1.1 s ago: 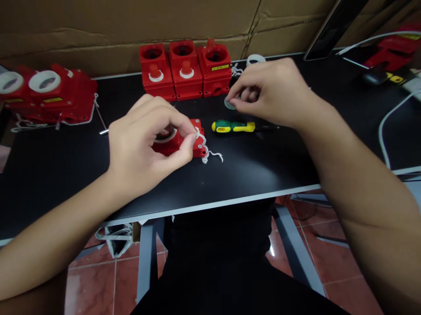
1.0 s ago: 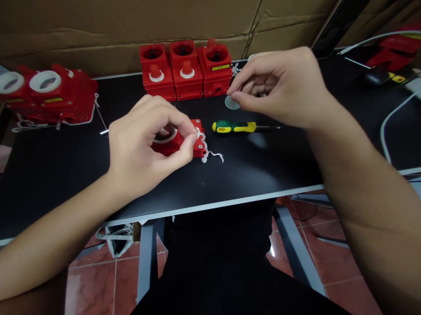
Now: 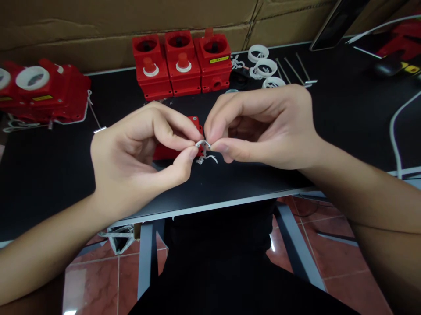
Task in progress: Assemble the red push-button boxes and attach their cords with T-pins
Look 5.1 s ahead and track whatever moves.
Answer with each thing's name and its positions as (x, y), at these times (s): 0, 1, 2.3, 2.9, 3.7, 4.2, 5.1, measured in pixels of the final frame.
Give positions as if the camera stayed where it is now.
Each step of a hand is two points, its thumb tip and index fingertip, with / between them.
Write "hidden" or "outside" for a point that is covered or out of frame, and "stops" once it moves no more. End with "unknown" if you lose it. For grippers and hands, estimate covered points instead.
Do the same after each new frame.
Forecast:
left hand: (198, 150)/(183, 162) (198, 148)/(184, 158) (204, 154)/(202, 135) (201, 152)/(200, 157) (198, 151)/(199, 146) (194, 140)/(202, 142) (192, 142)/(199, 139)
right hand: (203, 179)/(216, 155) (208, 180)/(215, 155) (201, 167)/(209, 156) (198, 171)/(207, 159) (201, 172)/(214, 158) (204, 159)/(215, 154) (200, 154)/(209, 152)

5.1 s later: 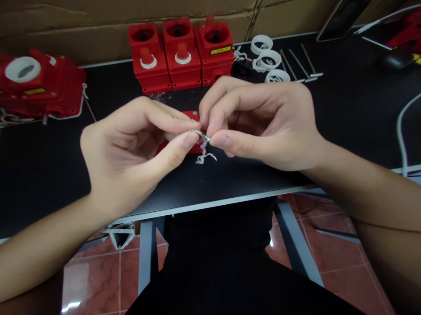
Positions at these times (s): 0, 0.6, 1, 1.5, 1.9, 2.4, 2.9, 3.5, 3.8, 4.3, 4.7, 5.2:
white cord: (203, 151) (207, 152) (207, 153) (208, 154) (209, 156) (211, 159) (208, 158) (204, 161) (206, 166) (205, 168) (207, 164) (194, 141)
small silver screw: (207, 138) (206, 137) (203, 137) (202, 131) (202, 134) (204, 137) (203, 138) (202, 147) (200, 154) (205, 163) (206, 156) (179, 118)
left hand: (192, 137)/(198, 134) (198, 146)/(207, 136) (194, 150)/(204, 134) (199, 140)/(205, 136) (204, 146)/(205, 131) (216, 154)/(207, 140) (205, 143)/(208, 144) (225, 157)/(197, 155) (232, 156)/(198, 160) (218, 168)/(203, 168) (220, 167)/(202, 164) (206, 127)/(182, 131)
right hand: (199, 150)/(209, 148) (196, 156)/(207, 145) (198, 149)/(203, 143) (203, 139)/(202, 144) (201, 142)/(199, 145) (206, 145)/(201, 145) (207, 142)/(199, 144) (199, 152)/(194, 146) (199, 155)/(197, 156) (204, 165)/(206, 157) (211, 155)/(205, 142) (216, 124)/(227, 118)

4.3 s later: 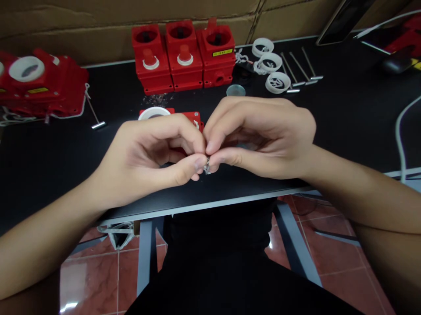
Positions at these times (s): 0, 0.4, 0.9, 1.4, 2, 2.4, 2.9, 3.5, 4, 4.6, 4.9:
red push-button box with white ring: (187, 119) (187, 119) (187, 119) (187, 119) (187, 119) (187, 119) (187, 119) (187, 119) (187, 119) (187, 119) (171, 131)
white cord: (207, 168) (208, 164) (197, 141) (201, 138) (196, 142) (196, 143) (196, 144) (194, 143) (192, 141) (195, 141) (220, 155)
small silver screw: (207, 164) (208, 156) (182, 119) (181, 125) (184, 121) (183, 117) (191, 120) (192, 120) (181, 117) (203, 119) (237, 138)
green and yellow screwdriver: hidden hidden (228, 117) (317, 58) (282, 79) (279, 80) (285, 80) (271, 75) (254, 81) (277, 72) (294, 72)
left hand: (220, 168)/(205, 168) (221, 167)/(204, 164) (209, 127)/(185, 131) (205, 129)/(186, 138) (225, 131)/(180, 141) (219, 130)/(182, 136) (210, 128)/(191, 131) (195, 128)/(192, 135) (189, 122)/(188, 122) (187, 131)/(176, 89) (179, 143)/(177, 116)
right hand: (205, 165)/(208, 157) (212, 155)/(207, 142) (217, 125)/(228, 119) unknown

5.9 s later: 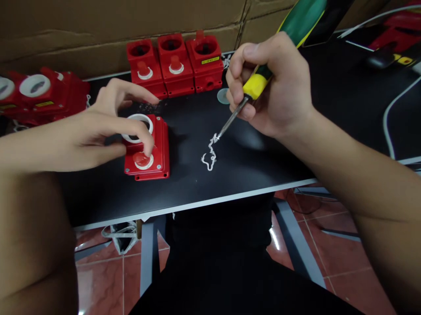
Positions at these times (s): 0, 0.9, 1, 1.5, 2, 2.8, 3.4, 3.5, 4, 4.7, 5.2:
red push-button box with white ring: (147, 147) (161, 124) (162, 123) (164, 119) (163, 118) (157, 111) (158, 112) (157, 112) (149, 101) stops
white cord: (211, 154) (209, 151) (208, 145) (207, 139) (206, 141) (198, 134) (196, 134) (197, 134) (193, 127) stops
small silver screw: (216, 138) (210, 128) (210, 120) (203, 120) (197, 122) (190, 109) (191, 114) (192, 115) (183, 98) (183, 101) (184, 103)
green and yellow screwdriver: (258, 82) (255, 79) (261, 74) (262, 74) (252, 81) (239, 63) (233, 70) (236, 74) (231, 61) (229, 67) (230, 70)
left hand: (135, 144)/(140, 153) (176, 141)/(161, 111) (178, 143)/(160, 107) (178, 145)/(154, 96) (177, 143)/(152, 95) (176, 134)/(149, 90) (174, 131)/(154, 93) (176, 133)/(157, 96) (170, 122)/(140, 88) (169, 122)/(144, 90) (169, 124)/(147, 88)
right hand: (231, 50)/(234, 79) (239, 46)/(240, 72) (241, 41)/(243, 65) (241, 31)/(247, 64) outside/(236, 64) (251, 10)/(254, 37) (232, 33)/(263, 25) (234, 23)/(269, 34) (264, 27)/(261, 24) (259, 27)/(249, 37) outside/(252, 48)

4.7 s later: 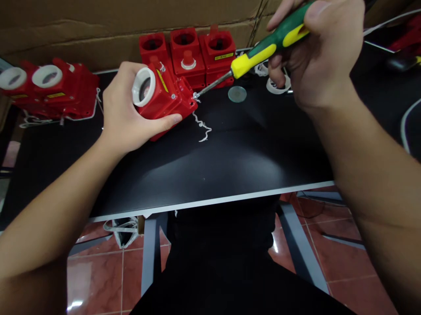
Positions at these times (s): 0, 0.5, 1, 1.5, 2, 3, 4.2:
green and yellow screwdriver: (247, 62) (248, 65) (248, 68) (248, 68) (248, 69) (246, 68) (246, 75)
right hand: (284, 20)/(272, 31) outside/(273, 43) (284, 1)/(264, 36) (281, 32)/(269, 28) (267, 39)/(262, 40) (262, 50)/(264, 8) (254, 53)/(250, 54)

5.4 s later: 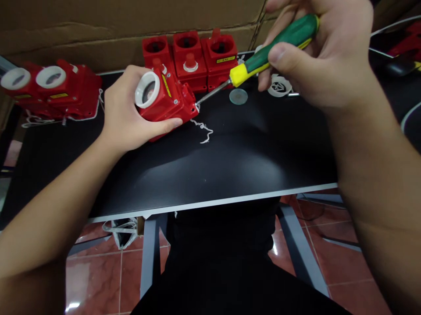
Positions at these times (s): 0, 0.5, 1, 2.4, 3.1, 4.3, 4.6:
green and yellow screwdriver: (245, 72) (247, 79) stops
right hand: (255, 59)/(259, 18) (272, 62)/(253, 57) (252, 39)/(257, 64) (259, 46)/(263, 54) (265, 54)/(267, 51) (274, 54)/(264, 57) (265, 38)/(260, 50)

